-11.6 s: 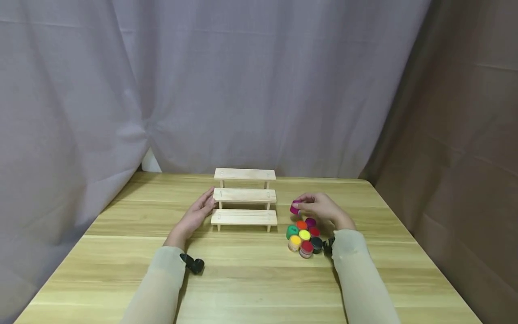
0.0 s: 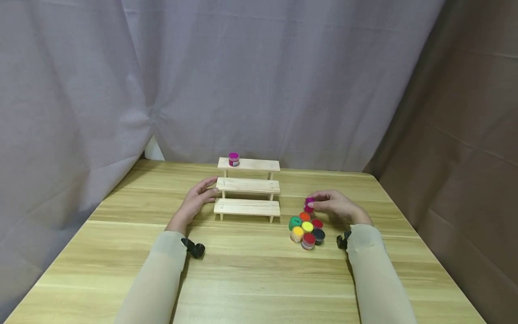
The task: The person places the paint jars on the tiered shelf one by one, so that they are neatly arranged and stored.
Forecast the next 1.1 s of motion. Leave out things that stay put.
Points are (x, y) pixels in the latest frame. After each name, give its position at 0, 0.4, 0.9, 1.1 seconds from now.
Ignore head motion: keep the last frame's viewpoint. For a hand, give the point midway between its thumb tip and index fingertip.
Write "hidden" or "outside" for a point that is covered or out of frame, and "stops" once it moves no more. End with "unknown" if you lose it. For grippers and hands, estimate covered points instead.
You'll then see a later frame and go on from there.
purple-magenta paint jar: (309, 204) (305, 200) (298, 192) (294, 190)
right hand: (316, 203) (312, 198) (305, 190) (302, 188)

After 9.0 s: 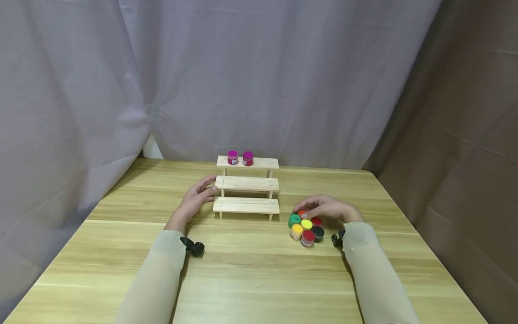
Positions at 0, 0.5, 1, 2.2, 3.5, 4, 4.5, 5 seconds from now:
orange paint jar: (303, 214) (303, 213) (304, 212) (304, 212) (303, 210) (304, 207) (301, 202) (297, 194)
right hand: (306, 214) (308, 212) (309, 211) (310, 211) (310, 207) (310, 204) (308, 201) (304, 192)

